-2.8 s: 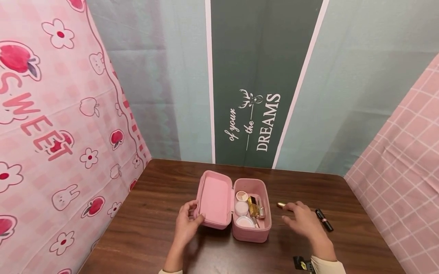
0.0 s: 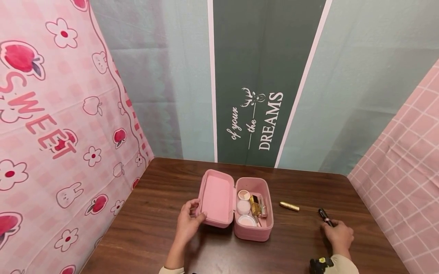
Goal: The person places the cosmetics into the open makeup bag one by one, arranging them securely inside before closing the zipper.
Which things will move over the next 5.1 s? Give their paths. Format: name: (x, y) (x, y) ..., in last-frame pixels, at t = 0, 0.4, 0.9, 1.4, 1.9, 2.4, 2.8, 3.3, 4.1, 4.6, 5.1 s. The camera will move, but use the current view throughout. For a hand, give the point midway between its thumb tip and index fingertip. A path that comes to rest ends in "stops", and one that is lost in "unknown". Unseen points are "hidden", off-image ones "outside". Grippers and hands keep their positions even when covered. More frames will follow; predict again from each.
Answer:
black lipstick: (327, 218) (327, 218) (329, 217) (322, 218) (305, 220) (298, 209) (291, 201) (282, 199) (268, 196) (260, 196) (259, 199)
right hand: (336, 226) (336, 227) (336, 225) (329, 229) (316, 228) unknown

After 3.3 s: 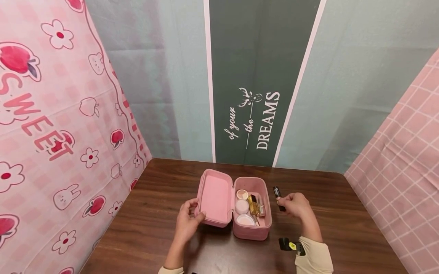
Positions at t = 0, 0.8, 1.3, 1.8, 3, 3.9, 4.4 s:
black lipstick: (279, 198) (266, 195) (258, 196) (256, 198) (256, 201) stops
right hand: (286, 206) (272, 203) (265, 200) (263, 200) (256, 208) (264, 207) (276, 206)

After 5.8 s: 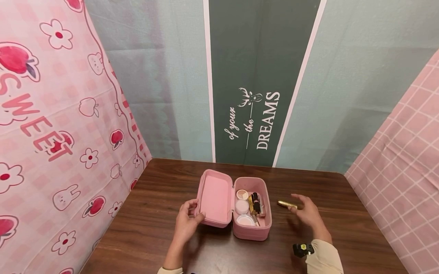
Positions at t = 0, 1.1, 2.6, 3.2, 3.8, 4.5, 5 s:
gold cosmetic tube: (287, 205) (288, 203) (288, 203) (285, 204) (278, 198) (265, 192) (261, 195)
right hand: (297, 204) (295, 208) (297, 211) (292, 212) (287, 206) (271, 200) (267, 202)

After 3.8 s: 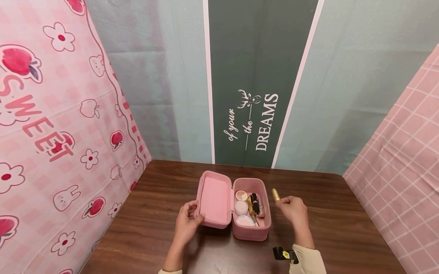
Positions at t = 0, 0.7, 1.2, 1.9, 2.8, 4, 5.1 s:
gold cosmetic tube: (277, 197) (264, 192) (260, 196) (261, 204) stops
left hand: (204, 211) (204, 211) (204, 212) (202, 209) (203, 212) (208, 211) (225, 208)
right hand: (286, 206) (270, 200) (266, 202) (266, 203) (272, 199) (273, 208) (269, 224)

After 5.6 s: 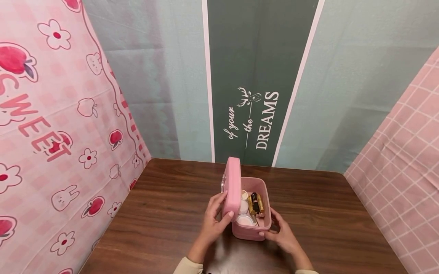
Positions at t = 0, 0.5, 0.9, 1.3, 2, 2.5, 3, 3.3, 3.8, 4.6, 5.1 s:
left hand: (234, 206) (243, 208) (247, 211) (256, 216) (264, 220) (233, 209) (235, 213) (233, 219) (239, 237) (233, 235) (229, 234)
right hand: (270, 223) (270, 224) (273, 226) (275, 227) (276, 228) (279, 212) (271, 202) (272, 203) (273, 204) (271, 209) (245, 203)

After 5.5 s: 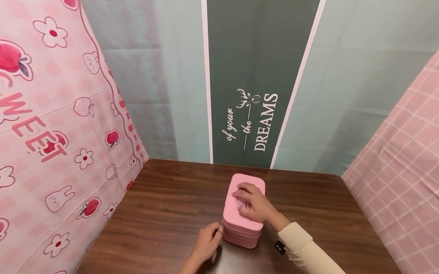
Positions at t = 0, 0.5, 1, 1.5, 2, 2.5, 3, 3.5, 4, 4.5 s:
left hand: (225, 237) (227, 236) (223, 232) (223, 233) (220, 228) (218, 224) (213, 222) (216, 223) (217, 220) (223, 223)
right hand: (240, 203) (240, 194) (243, 189) (253, 186) (254, 186) (258, 190) (255, 192) (254, 195) (255, 197) (254, 201)

